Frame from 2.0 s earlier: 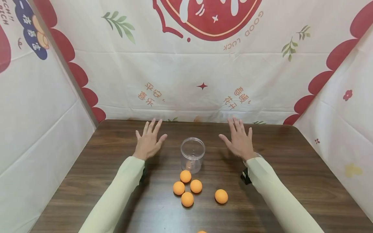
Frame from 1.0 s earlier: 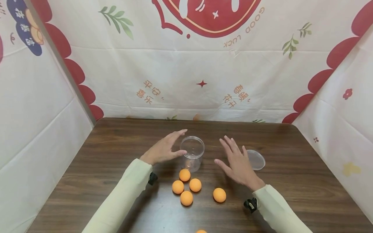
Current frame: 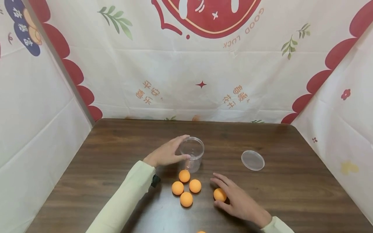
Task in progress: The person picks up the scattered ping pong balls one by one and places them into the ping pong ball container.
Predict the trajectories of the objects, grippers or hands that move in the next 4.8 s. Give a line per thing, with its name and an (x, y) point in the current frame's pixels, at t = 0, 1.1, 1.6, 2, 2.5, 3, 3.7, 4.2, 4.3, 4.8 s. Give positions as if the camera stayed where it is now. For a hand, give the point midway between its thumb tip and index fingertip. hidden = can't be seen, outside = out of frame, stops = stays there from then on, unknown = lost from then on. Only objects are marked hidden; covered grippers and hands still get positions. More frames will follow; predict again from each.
orange ping pong ball: (220, 195) (220, 194) (222, 168) (214, 152) (195, 144) (191, 148) (189, 153) (190, 166) stops
right hand: (218, 191) (221, 196) (221, 171) (213, 154) (197, 146) (193, 149) stops

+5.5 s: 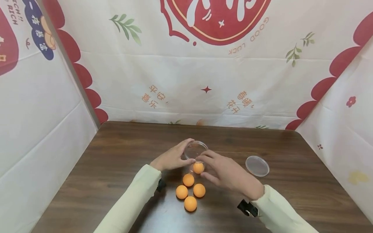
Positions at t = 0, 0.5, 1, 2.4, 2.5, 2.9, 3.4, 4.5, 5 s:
orange ping pong ball: (199, 190) (199, 190) (200, 191) (202, 195) (203, 194) (206, 186) (209, 171) (197, 150) (196, 151)
right hand: (205, 168) (205, 193) (203, 192) (203, 197) (204, 196) (207, 188) (209, 173) (199, 152) (197, 152)

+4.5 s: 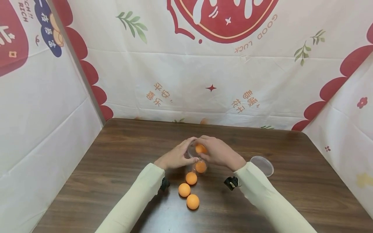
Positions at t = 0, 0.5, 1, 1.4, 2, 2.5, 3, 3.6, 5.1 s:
orange ping pong ball: (200, 149) (199, 150) (199, 150) (194, 160) stops
right hand: (202, 151) (201, 151) (201, 151) (200, 151) (201, 151) (203, 151) (202, 154) (202, 176) unknown

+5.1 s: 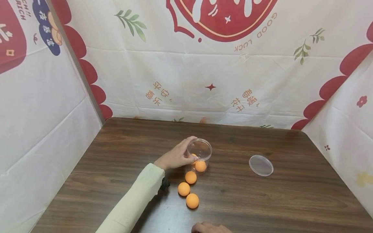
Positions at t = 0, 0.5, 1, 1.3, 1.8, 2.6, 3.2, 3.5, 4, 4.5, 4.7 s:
orange ping pong ball: hidden hidden hidden (210, 223) (212, 205) (217, 168) (206, 148) (202, 146) (200, 148) stops

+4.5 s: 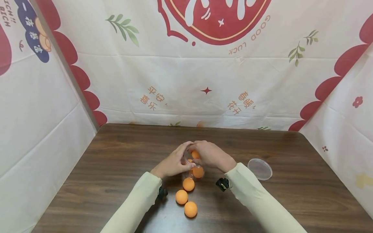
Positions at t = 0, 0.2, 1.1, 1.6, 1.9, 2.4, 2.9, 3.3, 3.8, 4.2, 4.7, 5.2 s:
right hand: (196, 158) (196, 159) (197, 157) (199, 154) (205, 153) stops

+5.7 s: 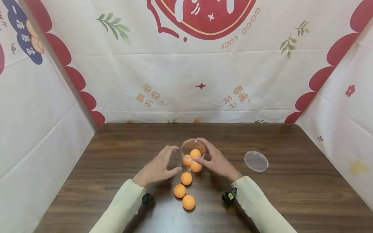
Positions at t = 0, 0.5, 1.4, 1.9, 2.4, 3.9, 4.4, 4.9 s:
orange ping pong ball: (180, 191) (180, 191) (180, 191) (180, 192) (178, 186) (191, 141) (194, 146) (194, 148)
left hand: (186, 158) (189, 176) (190, 194) (188, 195) (186, 188) (199, 144) (202, 148) (202, 151)

